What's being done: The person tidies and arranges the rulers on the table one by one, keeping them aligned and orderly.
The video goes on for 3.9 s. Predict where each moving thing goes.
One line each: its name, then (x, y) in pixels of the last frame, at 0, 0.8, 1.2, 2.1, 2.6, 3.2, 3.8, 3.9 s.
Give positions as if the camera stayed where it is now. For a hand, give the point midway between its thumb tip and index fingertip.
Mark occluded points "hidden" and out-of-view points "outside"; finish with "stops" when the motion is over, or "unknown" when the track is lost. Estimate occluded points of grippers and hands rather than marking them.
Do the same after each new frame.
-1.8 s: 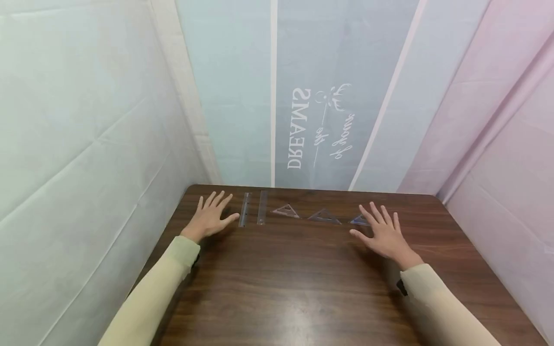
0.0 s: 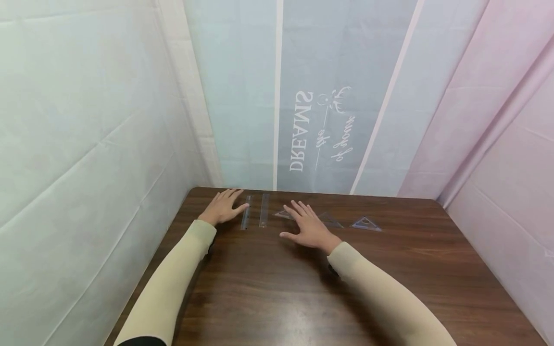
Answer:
right hand: (287, 222) (260, 220) (254, 222) (249, 227) (249, 228) stops

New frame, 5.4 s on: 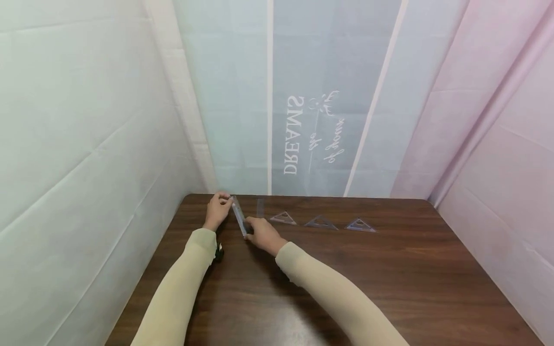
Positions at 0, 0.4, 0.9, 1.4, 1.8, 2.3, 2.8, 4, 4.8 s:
blue-tinted straight ruler: (240, 217) (245, 216) (251, 219) (255, 224) (258, 232) (257, 240) (255, 250) (245, 273) (239, 285)
left hand: (233, 199) (236, 198) (244, 201) (250, 212) (253, 219) (254, 226) (253, 235) (247, 256) (243, 268)
right hand: (246, 231) (253, 229) (261, 235) (265, 242) (266, 251) (266, 259) (264, 271) (252, 298) (247, 314)

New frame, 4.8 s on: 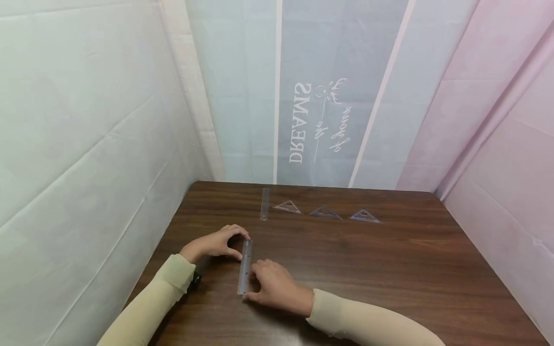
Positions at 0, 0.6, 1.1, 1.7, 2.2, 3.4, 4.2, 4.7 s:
left hand: (248, 251) (245, 249) (244, 247) (243, 246) (244, 243) (264, 204) (263, 193) (264, 192)
right hand: (252, 293) (246, 291) (244, 287) (243, 285) (245, 285) (266, 230) (268, 221) (269, 219)

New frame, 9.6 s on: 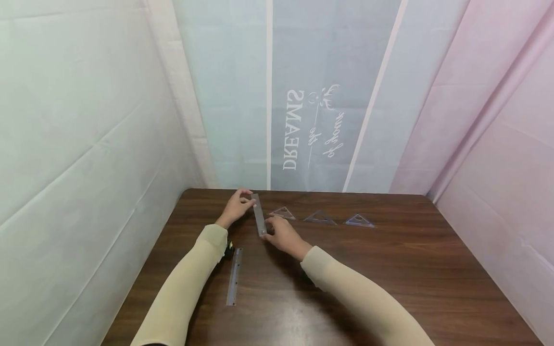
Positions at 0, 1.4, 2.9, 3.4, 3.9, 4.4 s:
clear straight ruler: (260, 215) (269, 234) (266, 259) (262, 266) (257, 269) (256, 271)
left hand: (257, 198) (267, 218) (266, 240) (263, 247) (259, 252) (258, 255)
right hand: (267, 231) (278, 253) (277, 282) (271, 289) (268, 293) (266, 296)

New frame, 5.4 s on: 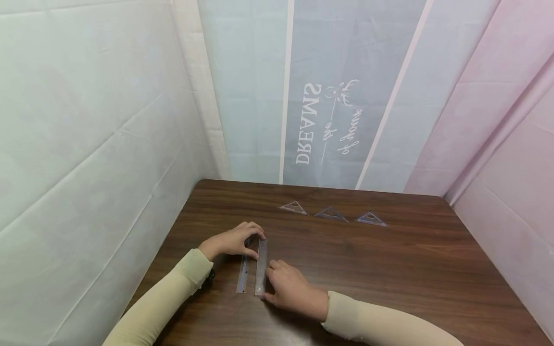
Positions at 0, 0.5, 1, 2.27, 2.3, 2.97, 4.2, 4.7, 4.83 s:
left hand: (265, 252) (264, 251) (264, 250) (273, 225) (274, 224) (286, 211) (294, 209) stops
right hand: (269, 295) (269, 294) (269, 293) (282, 256) (283, 254) (302, 218) (303, 213) stops

